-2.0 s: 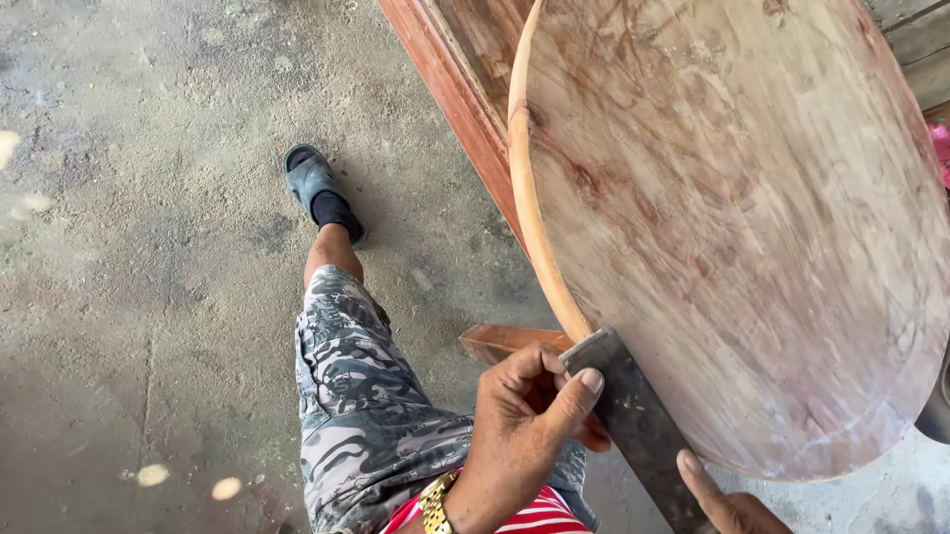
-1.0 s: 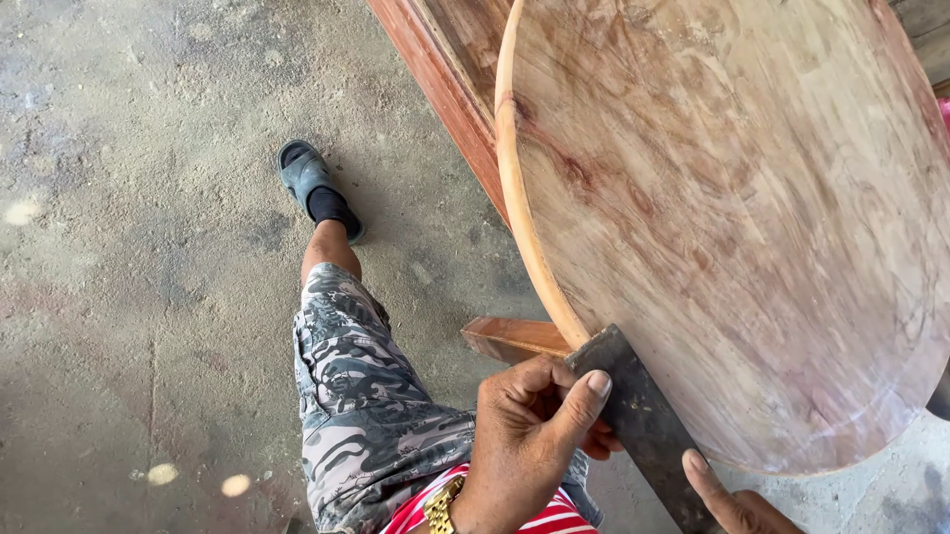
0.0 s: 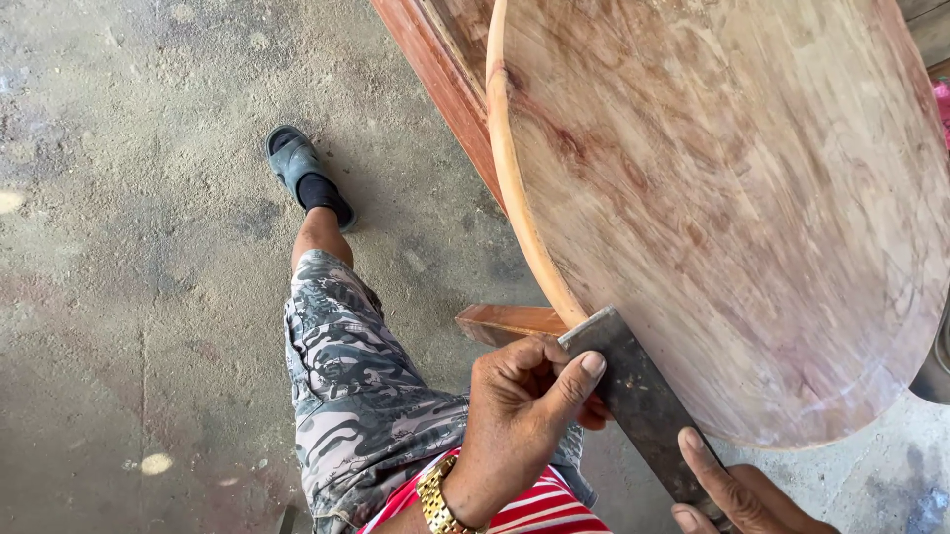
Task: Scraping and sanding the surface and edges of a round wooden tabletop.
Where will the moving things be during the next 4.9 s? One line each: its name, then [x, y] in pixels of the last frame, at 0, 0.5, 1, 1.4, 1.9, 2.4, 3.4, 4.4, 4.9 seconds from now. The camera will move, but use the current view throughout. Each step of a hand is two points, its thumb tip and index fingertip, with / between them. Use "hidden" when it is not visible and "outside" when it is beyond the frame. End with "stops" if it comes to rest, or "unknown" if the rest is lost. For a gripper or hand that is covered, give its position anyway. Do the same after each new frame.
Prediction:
wide steel chisel with wooden handle: [647, 406] [646, 403] [647, 406] [637, 391] [644, 396] [630, 375] [625, 365] [634, 374] [618, 345]
left hand: [594, 359]/[588, 390] [594, 358]/[587, 392] [590, 364]/[588, 393] [580, 348]/[579, 376] [581, 348]/[577, 377] [572, 327]/[569, 355] [564, 313]/[558, 349] [566, 308]/[564, 338] [547, 274]/[547, 312]
right hand: [686, 507]/[701, 440] [689, 512]/[697, 434] [682, 498]/[693, 438] [680, 491]/[687, 430] [690, 495]/[702, 430] [676, 481]/[686, 417] [683, 478]/[689, 401] [754, 421]/[761, 351] [712, 435]/[712, 372]

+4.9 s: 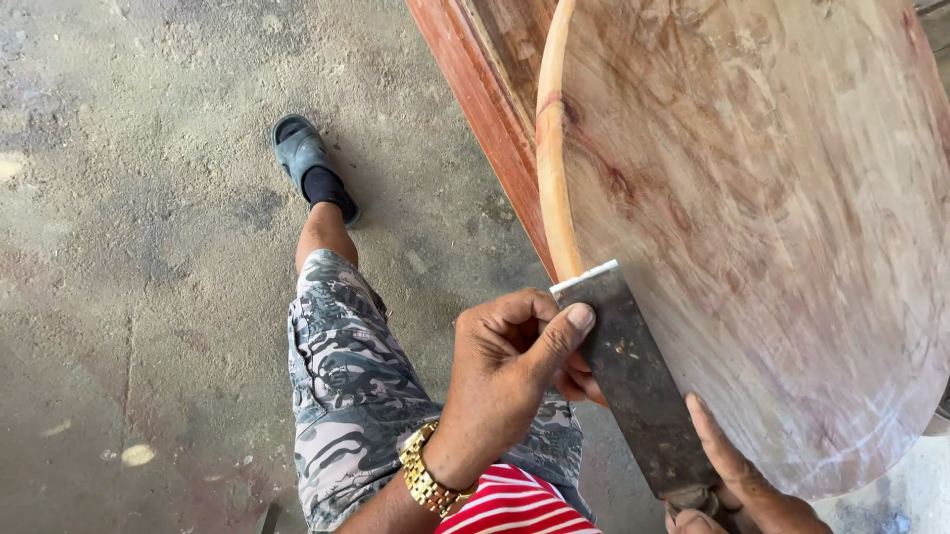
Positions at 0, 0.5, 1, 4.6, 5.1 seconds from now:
wide steel chisel with wooden handle: [635, 381] [649, 411] [650, 407] [666, 380] [652, 385]
left hand: [581, 314]/[576, 351] [595, 340]/[594, 371] [588, 340]/[587, 372] [598, 301]/[601, 337] [595, 299]/[599, 335]
right hand: [713, 469]/[722, 410] [736, 463]/[749, 405] [728, 454]/[718, 423] [716, 465]/[733, 402] unknown

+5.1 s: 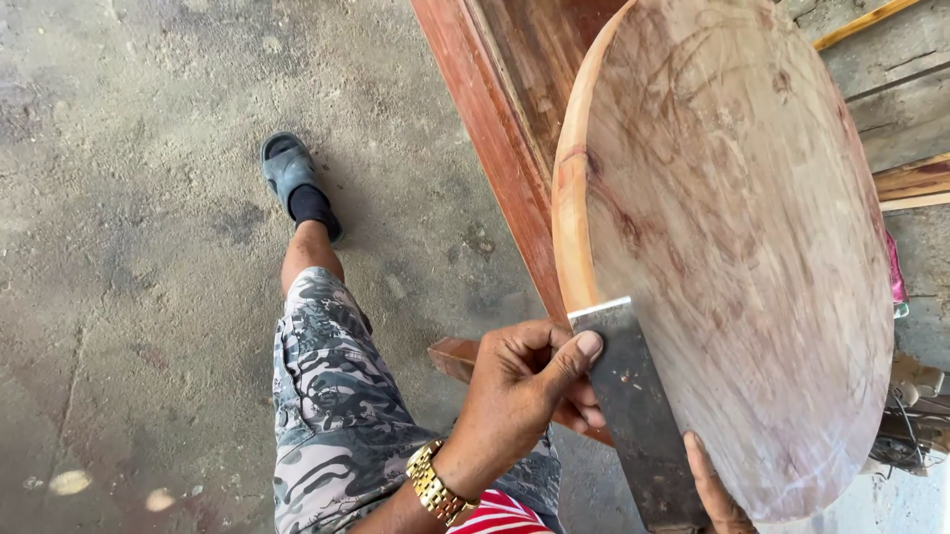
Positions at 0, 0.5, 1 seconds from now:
wide steel chisel with wooden handle: [638, 417] [634, 410] [629, 382]
left hand: [589, 336]/[590, 369] [588, 329]/[588, 364] [583, 308]/[580, 346]

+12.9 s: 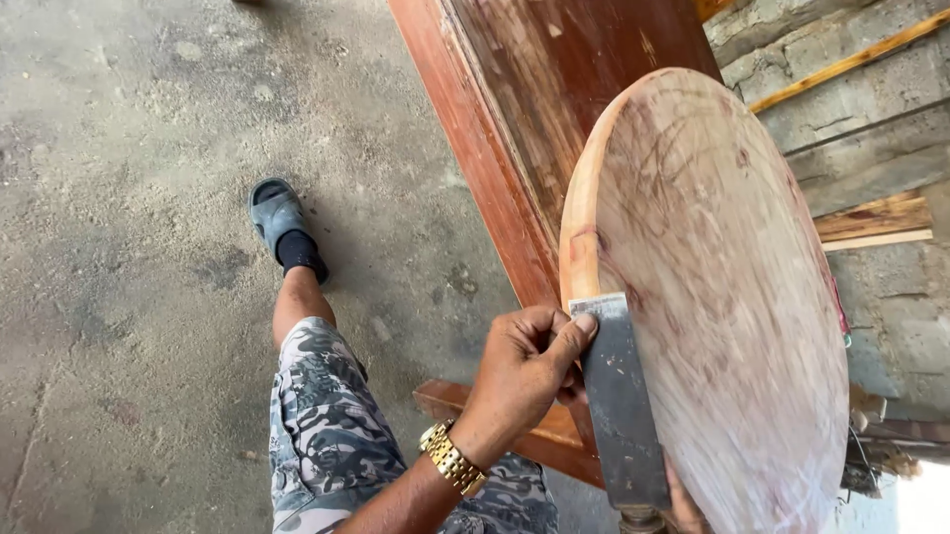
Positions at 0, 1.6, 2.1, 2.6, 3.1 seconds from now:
wide steel chisel with wooden handle: [619, 402] [621, 380] [609, 352] [614, 398] [588, 388]
left hand: [588, 319]/[581, 356] [585, 293]/[575, 334] [573, 277]/[565, 319] [579, 321]/[568, 360] [576, 309]/[563, 351]

